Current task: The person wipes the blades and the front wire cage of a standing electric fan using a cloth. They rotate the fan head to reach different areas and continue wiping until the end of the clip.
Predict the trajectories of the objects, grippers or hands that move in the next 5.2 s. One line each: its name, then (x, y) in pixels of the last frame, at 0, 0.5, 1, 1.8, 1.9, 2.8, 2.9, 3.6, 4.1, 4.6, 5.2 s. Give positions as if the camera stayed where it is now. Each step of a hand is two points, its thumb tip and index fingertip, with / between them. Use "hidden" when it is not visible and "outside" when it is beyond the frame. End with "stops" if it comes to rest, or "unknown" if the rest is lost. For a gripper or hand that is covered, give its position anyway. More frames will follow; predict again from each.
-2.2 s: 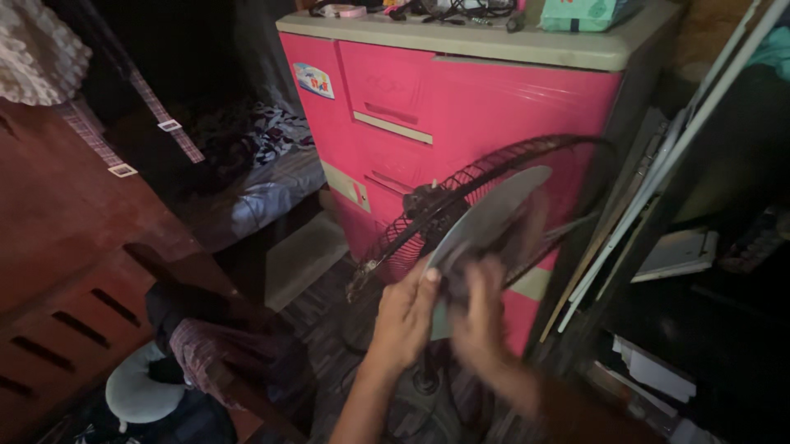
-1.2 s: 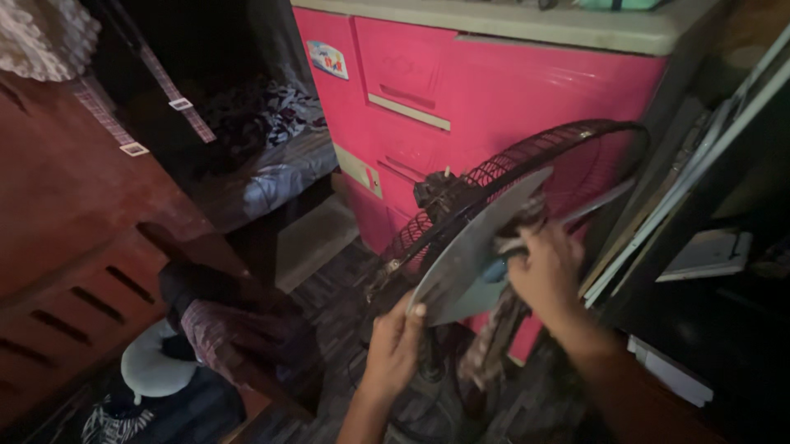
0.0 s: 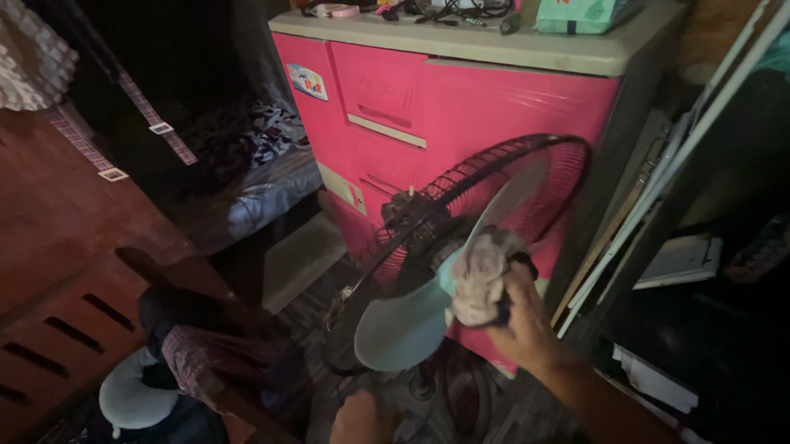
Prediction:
standing electric fan with pale blue blades: (442, 257) (460, 256) (447, 247) (454, 256) (459, 259) (461, 252) (460, 248) stops
brown patterned cloth: (486, 276) (507, 251) (488, 254) (487, 273) (506, 260) (494, 264) (500, 269) (480, 256) (495, 254) (500, 242) (486, 246)
left hand: (393, 402)/(383, 388) (447, 265)/(455, 245) (429, 303)/(441, 279) (410, 319)/(418, 293) (409, 322)/(415, 300) (421, 294)/(419, 259) (420, 286)/(430, 242) (419, 278)/(433, 240) (419, 271)/(427, 247) (419, 268)/(429, 237) (434, 255)/(440, 236)
right hand: (484, 312)/(495, 273) (500, 252)/(515, 220) (480, 244)/(491, 226) (498, 218)/(508, 194) (511, 210)/(519, 190) (530, 175)/(498, 172) (527, 191)/(505, 183) (492, 196)/(489, 187) (493, 208)/(502, 205) (505, 214)/(508, 187) (467, 273)/(482, 251)

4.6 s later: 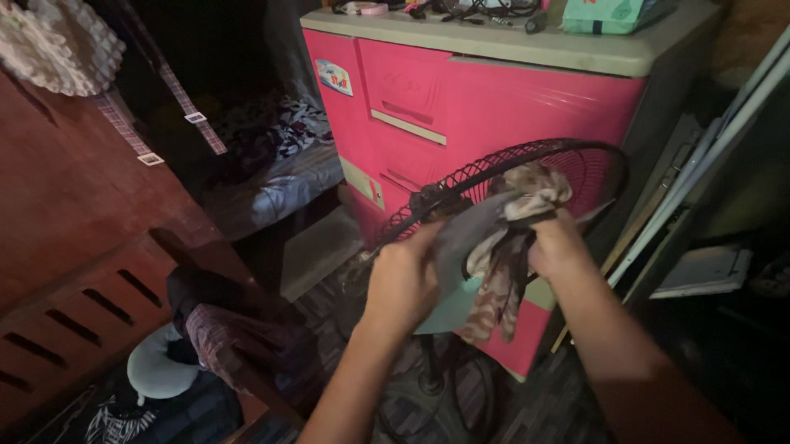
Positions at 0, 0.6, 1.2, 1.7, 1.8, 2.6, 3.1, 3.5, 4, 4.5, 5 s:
standing electric fan with pale blue blades: (469, 239) (469, 235) (487, 230) (482, 246) (482, 246) (472, 239) (477, 233) (464, 238) (474, 239) stops
brown patterned cloth: (511, 237) (498, 242) (478, 246) (499, 348) (538, 321) (509, 269) (483, 246) (499, 243) (589, 257) (443, 373) (452, 352)
left hand: (429, 254)/(441, 225) (444, 242)/(451, 224) (442, 264)/(436, 260) (448, 358)/(401, 322) (475, 358)/(422, 304) (450, 299)/(453, 250) (442, 298)/(440, 272) (448, 294)/(448, 267) (432, 291)/(425, 259) (446, 273)/(451, 258) (445, 360)/(425, 317)
right hand: (518, 209)/(522, 184) (477, 267)/(494, 247) (446, 261)/(442, 252) (489, 349)/(496, 315) (522, 315)/(532, 285) (510, 222)/(528, 185) (437, 265)/(446, 242) (504, 214)/(503, 202) (627, 199)/(638, 189) (455, 368)/(429, 338) (475, 403)/(456, 345)

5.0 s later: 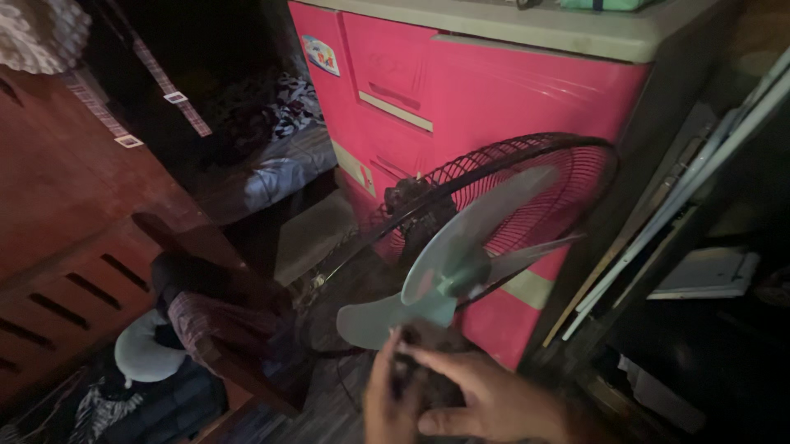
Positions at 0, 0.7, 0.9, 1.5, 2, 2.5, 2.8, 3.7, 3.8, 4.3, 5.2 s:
standing electric fan with pale blue blades: (451, 243) (455, 244) (450, 235) (455, 239) (452, 236) (448, 237) (461, 243) (461, 247) (462, 248) (466, 255) (472, 255)
brown patterned cloth: (422, 364) (444, 312) (430, 372) (423, 308) (417, 305) (405, 285) (432, 327) (432, 313) (443, 335) (405, 254) (415, 319)
left hand: (416, 370)/(397, 323) (420, 258)/(435, 251) (427, 285)/(438, 282) (428, 251)/(442, 234) (421, 246)/(432, 222) (410, 223)/(416, 210) (426, 262)/(424, 249) (397, 280)/(411, 269) (419, 295)/(426, 288) (397, 225)/(405, 224) (482, 226)/(493, 229)
right hand: (441, 421)/(424, 358) (455, 236)/(471, 202) (414, 278)/(421, 246) (469, 188)/(486, 171) (461, 187)/(477, 169) (457, 191)/(470, 174) (457, 205)/(473, 183) (457, 203)/(475, 181) (439, 219)/(455, 196) (496, 175)/(486, 172) (498, 186)/(497, 183)

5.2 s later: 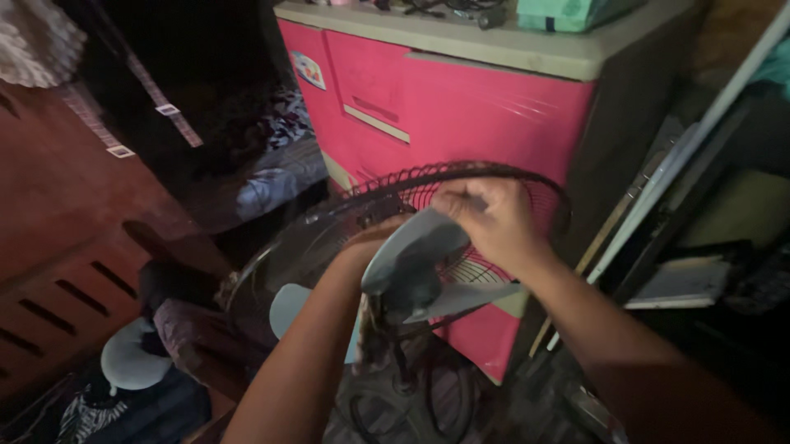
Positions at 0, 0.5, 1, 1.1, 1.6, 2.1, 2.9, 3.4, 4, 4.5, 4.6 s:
standing electric fan with pale blue blades: (407, 264) (409, 258) (400, 263) (400, 263) (406, 254) (409, 255) (407, 252) (407, 243) (407, 239) (416, 255) (413, 254)
brown patterned cloth: (370, 327) (370, 373) (469, 364) (489, 349) (441, 264) (427, 282) (427, 279) (429, 306) (429, 287) (613, 278) (635, 290)
left hand: (435, 236)/(447, 239) (368, 347)/(380, 355) (453, 382)/(455, 343) (403, 339)/(391, 301) (382, 256)/(386, 257) (334, 320)/(346, 320) (347, 324)/(353, 301) (362, 328)/(365, 308) (347, 319)/(353, 298) (321, 365)/(321, 368) (328, 374)/(326, 377)
right hand: (433, 198)/(435, 195) (443, 191)/(447, 183) (472, 375)/(467, 340) (496, 331)/(490, 313) (427, 275)/(436, 245) (436, 283)/(433, 251) (399, 296)/(427, 263) (416, 235)/(439, 190) (424, 218)/(433, 185) (656, 245)/(660, 219) (672, 238)/(679, 211)

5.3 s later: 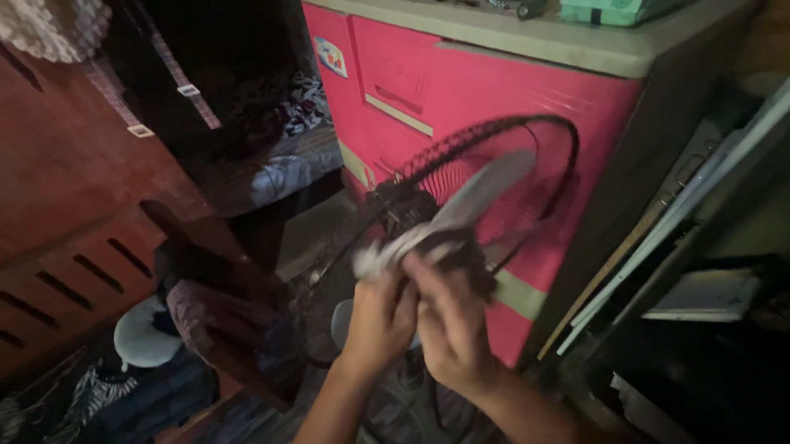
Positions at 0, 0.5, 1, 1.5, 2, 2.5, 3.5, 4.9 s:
standing electric fan with pale blue blades: (434, 224) (438, 247) (443, 252) (440, 247) (447, 236) (450, 251) (454, 240) (464, 245)
brown patterned cloth: (426, 253) (537, 279) (540, 246) (445, 308) (485, 261) (499, 316) (443, 311) (428, 299)
left hand: (417, 278)/(422, 261) (413, 301)/(424, 275) (399, 309)/(404, 288) (410, 310)/(417, 282) (404, 304)/(412, 285) (398, 301)/(404, 283) (390, 351)/(395, 353) (415, 342)/(422, 311)
right hand: (426, 305)/(416, 263) (463, 208)/(477, 217) (596, 195)/(567, 201) (450, 291)/(476, 254) (466, 267)/(486, 237) (524, 258)/(534, 237) (440, 343)/(428, 321) (392, 360)/(361, 350)

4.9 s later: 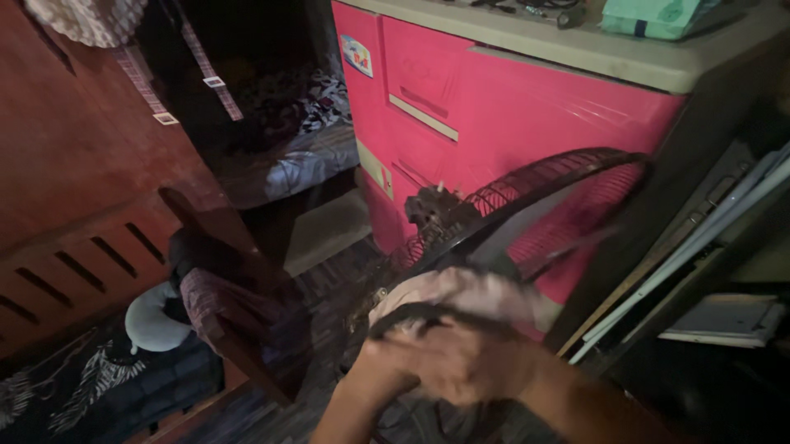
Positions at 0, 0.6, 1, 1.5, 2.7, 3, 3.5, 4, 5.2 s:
standing electric fan with pale blue blades: (484, 247) (486, 237) (476, 248) (469, 247) (480, 245) (474, 242) (474, 249) (422, 269) (366, 279)
brown patterned cloth: (457, 298) (499, 255) (518, 280) (517, 250) (492, 283) (490, 344) (629, 299) (708, 330) (581, 317)
left hand: (436, 341)/(445, 310) (429, 345)/(434, 329) (430, 340)/(436, 322) (432, 332)/(432, 325) (426, 305)/(424, 288) (410, 319)/(400, 301) (367, 329)/(347, 285) (260, 222)/(257, 196) (389, 206)/(373, 183)
right hand: (417, 357)/(387, 345) (440, 283)/(451, 273) (547, 182)/(541, 180) (537, 188)/(521, 190) (492, 259)/(507, 231) (486, 368)/(474, 343) (654, 286)/(667, 256) (777, 272)/(775, 229) (669, 278)/(680, 267)

